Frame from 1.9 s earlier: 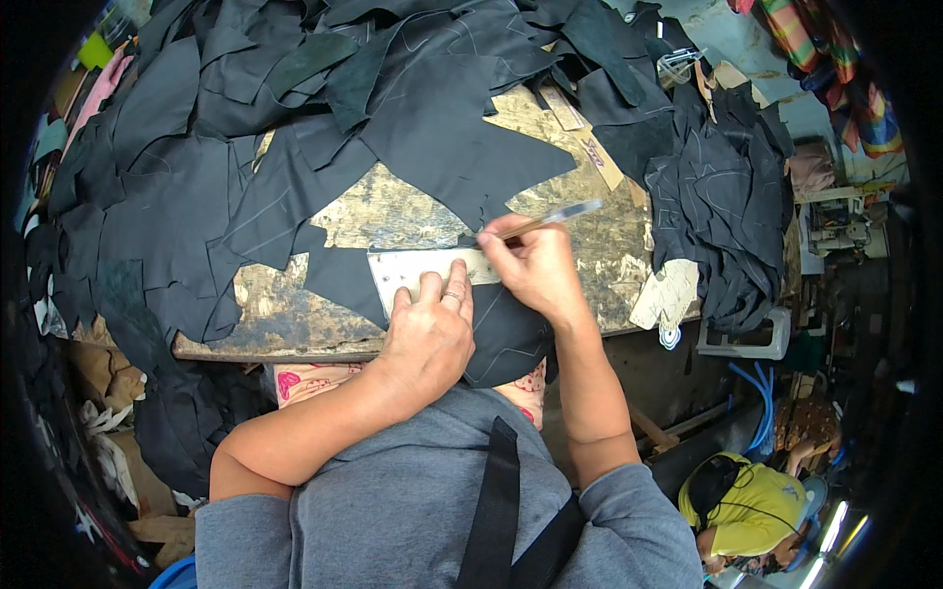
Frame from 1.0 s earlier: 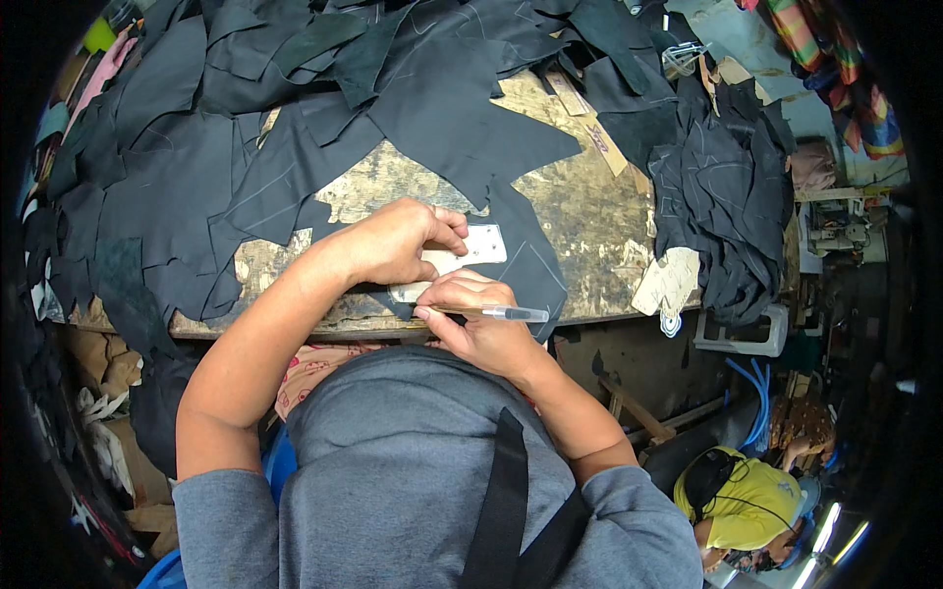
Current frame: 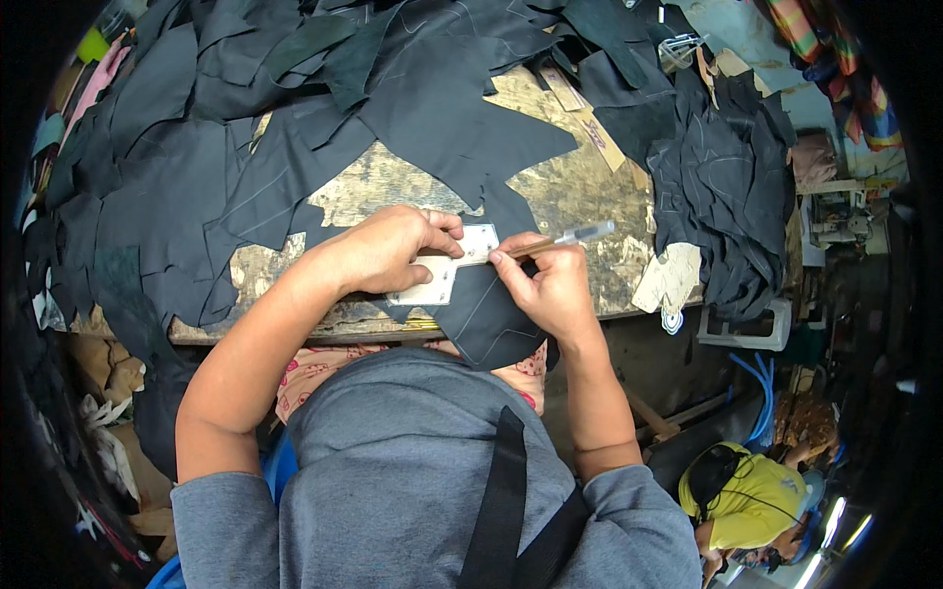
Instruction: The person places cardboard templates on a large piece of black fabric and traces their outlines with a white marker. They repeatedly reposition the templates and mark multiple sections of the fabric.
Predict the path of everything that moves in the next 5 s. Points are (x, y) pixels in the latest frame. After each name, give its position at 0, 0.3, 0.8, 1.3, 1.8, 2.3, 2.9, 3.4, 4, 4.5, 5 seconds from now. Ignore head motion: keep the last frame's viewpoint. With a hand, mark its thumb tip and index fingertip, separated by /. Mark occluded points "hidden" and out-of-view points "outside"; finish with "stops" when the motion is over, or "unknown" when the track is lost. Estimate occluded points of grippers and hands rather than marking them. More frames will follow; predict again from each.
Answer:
clear marking pen: (554, 241) (540, 203) (541, 273) (494, 320) (477, 311) (643, 275) (622, 287) (571, 312) (557, 272) (575, 285) (591, 286)
L-shaped cardboard template: (441, 261) (442, 262) (397, 243) (426, 227) (399, 193) (358, 226) (478, 277) (519, 294) (541, 257) (550, 267) (561, 270)
black fabric piece with traced outlines: (474, 287) (474, 287) (474, 287) (470, 273) (498, 228) stops
black fabric piece with pointed corners: (451, 122) (451, 122) (451, 122) (451, 122) (451, 122) (451, 122) (451, 122) (451, 122) (357, 141) (319, 259) (132, 288)
left hand: (421, 274)/(458, 251) (418, 271)/(457, 252) (356, 266)/(332, 216) (390, 279)/(352, 201) (345, 229)/(326, 214) (299, 269)/(288, 237) (404, 283)/(410, 275) (423, 161)/(412, 131) (265, 167)/(262, 137) (251, 278)/(255, 239) (58, 265)/(69, 260)
right hand: (499, 255)/(503, 257) (501, 233)/(507, 235) (482, 260)/(476, 255) (423, 307)/(426, 306) (417, 303)/(422, 299) (617, 232)/(606, 219) (598, 240)/(592, 225) (535, 282)/(553, 237) (559, 245)/(575, 215) (566, 252)/(588, 221) (579, 250)/(599, 224)

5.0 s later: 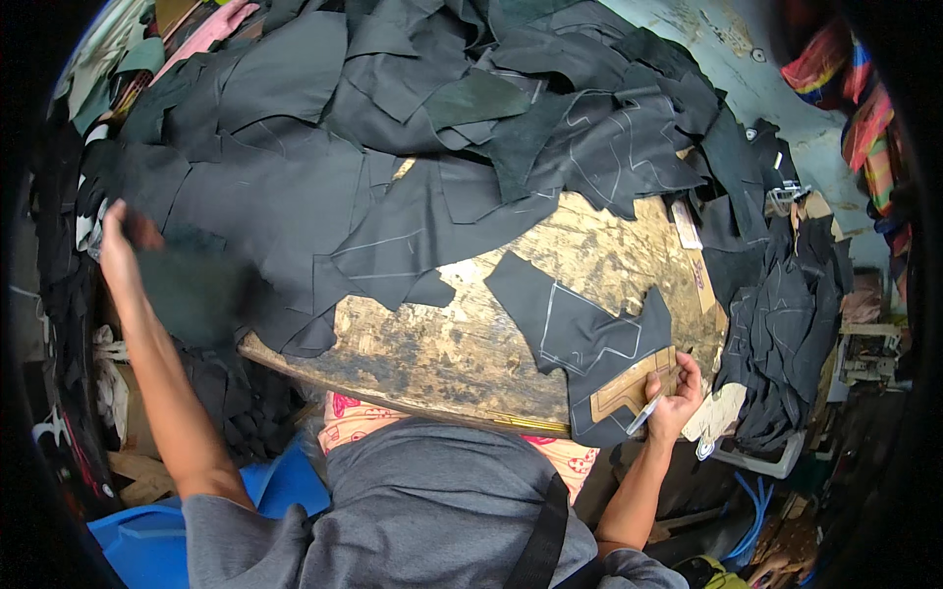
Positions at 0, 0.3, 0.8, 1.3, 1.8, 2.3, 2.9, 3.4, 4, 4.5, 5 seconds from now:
clear marking pen: (651, 406) (653, 402) (650, 400) (645, 391) (641, 395) (642, 397) (737, 461) (615, 462) (588, 462) (560, 411) (615, 397)
L-shaped cardboard template: (631, 386) (633, 384) (632, 381) (620, 378) (621, 375) (625, 376) (722, 396) (552, 413) (394, 348) (471, 370) (465, 362)
black fabric piece with pointed corners: (199, 265) (201, 144) (213, 158) hidden hidden hidden hidden hidden hidden hidden hidden
broad rounded black fabric piece: (280, 206) (280, 206) (280, 206) (281, 171) (486, 319) (482, 344) (533, 355) stops
left hand: (120, 206)/(134, 205) (214, 181)/(163, 175) (305, 254)/(298, 195) (249, 158)/(254, 155) (400, 290)/(350, 210) (369, 307)/(378, 285) (411, 324)/(408, 268) (449, 429)/(450, 384) (416, 403)/(411, 384) (483, 471)/(471, 458) (423, 350)/(408, 277)
right hand: (651, 373)/(674, 353) (653, 370)/(677, 352) (651, 369)/(675, 350) (644, 367)/(667, 348) (642, 368)/(667, 348) (643, 368)/(668, 347) (748, 407)/(772, 396) (599, 412)/(631, 386) (523, 443)/(570, 412) (522, 380)/(524, 364) (614, 371)/(637, 358)

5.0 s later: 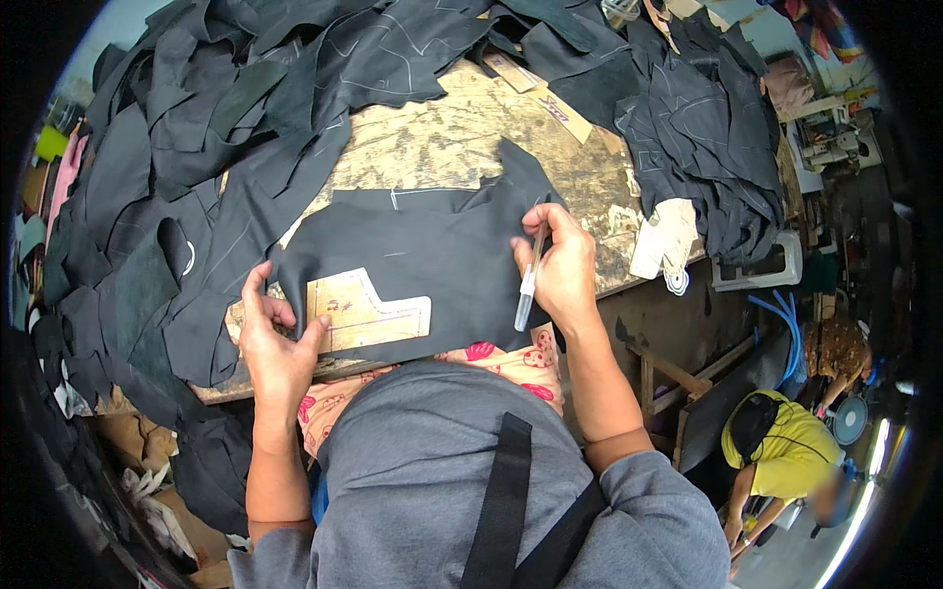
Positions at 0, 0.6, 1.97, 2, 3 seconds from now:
clear marking pen: (530, 272) (499, 260) (482, 259) (486, 258) (403, 198)
L-shaped cardboard template: (361, 314) (300, 323) (404, 253) (404, 252) (392, 235)
broad rounded black fabric piece: (410, 277) (350, 275) (343, 290) stops
left hand: (318, 322)/(266, 267) (256, 339)/(226, 295) (457, 350)/(438, 286) (457, 351)/(437, 286) (453, 331)/(429, 266)
right hand: (514, 247)/(530, 222) (465, 230)/(478, 220) (451, 248)/(461, 213) (451, 247)/(464, 210) (346, 230)/(353, 234)

